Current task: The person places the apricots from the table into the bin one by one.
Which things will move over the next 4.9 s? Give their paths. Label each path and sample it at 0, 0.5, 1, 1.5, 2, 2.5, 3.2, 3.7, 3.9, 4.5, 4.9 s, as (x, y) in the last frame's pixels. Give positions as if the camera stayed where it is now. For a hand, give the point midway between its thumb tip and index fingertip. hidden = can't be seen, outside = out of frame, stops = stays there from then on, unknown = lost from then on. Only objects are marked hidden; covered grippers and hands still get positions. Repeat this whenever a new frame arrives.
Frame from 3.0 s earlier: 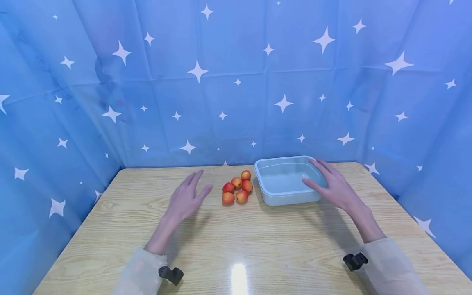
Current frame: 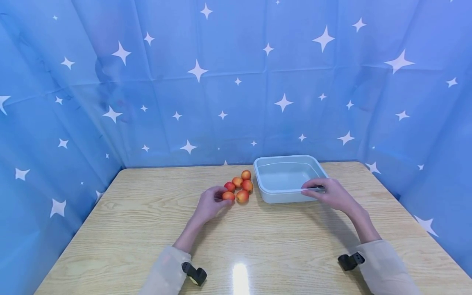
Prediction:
orange-red apricot: (229, 197) (226, 189) (230, 184) (239, 179) (250, 176) (261, 176) (272, 179) (299, 176) stops
left hand: (236, 197) (233, 189) (238, 184) (246, 178) (256, 175) (267, 175) (278, 179) (279, 178) (278, 178) (271, 180) (263, 183)

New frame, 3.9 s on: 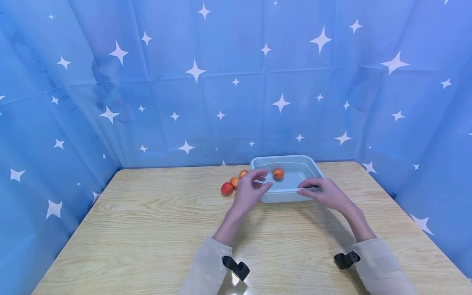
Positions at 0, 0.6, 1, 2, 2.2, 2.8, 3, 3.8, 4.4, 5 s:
orange-red apricot: (241, 196) (241, 196) (241, 196) (241, 196) (241, 196) (241, 195) (241, 195) (242, 193) (244, 186) (247, 179)
left hand: (276, 178) (269, 180) (262, 183) (251, 190) (250, 191) (251, 195) (251, 196) (251, 193) (251, 185) (255, 179)

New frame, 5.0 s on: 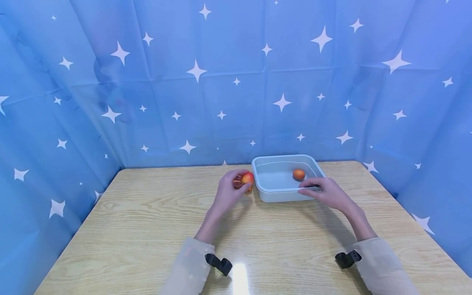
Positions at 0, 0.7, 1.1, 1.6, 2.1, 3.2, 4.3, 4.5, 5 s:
orange-red apricot: (248, 179) (259, 175) (266, 175) (271, 177) (286, 187) stops
left hand: (256, 178) (267, 174) (274, 174) (279, 177) (279, 177) (259, 170) (238, 172) (236, 174) (235, 180)

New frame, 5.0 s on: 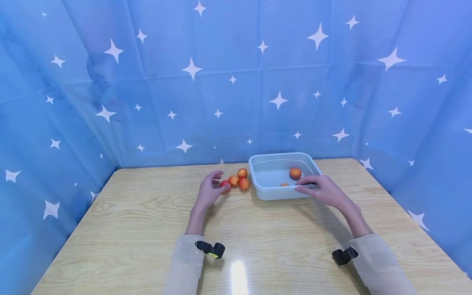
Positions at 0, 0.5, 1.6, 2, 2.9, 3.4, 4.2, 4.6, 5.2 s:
red apricot: (225, 186) (225, 185) (220, 179) (222, 174) (242, 165) (252, 167) (267, 172) (271, 173) hidden
left hand: (232, 179) (232, 183) (227, 178) (230, 173) (250, 165) (260, 167) (275, 172) (280, 174) (281, 173)

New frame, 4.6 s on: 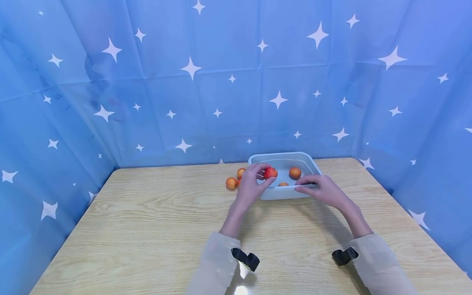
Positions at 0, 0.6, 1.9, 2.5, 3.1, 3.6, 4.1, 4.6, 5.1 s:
red apricot: (271, 173) hidden hidden hidden (264, 186) stops
left hand: (279, 174) (281, 173) (276, 173) (269, 174) (256, 171) (245, 169) (239, 173) (237, 180) (240, 183)

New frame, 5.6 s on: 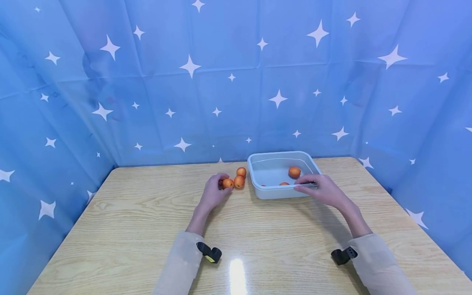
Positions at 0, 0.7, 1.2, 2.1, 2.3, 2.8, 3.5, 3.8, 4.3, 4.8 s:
orange apricot: (228, 184) (227, 181) (226, 178) (237, 170) (242, 168) (254, 167) (270, 171) (274, 174) (284, 184) (284, 184)
left hand: (236, 183) (234, 181) (233, 178) (245, 169) (250, 168) (262, 167) (278, 170) (282, 172) (285, 173) (278, 173)

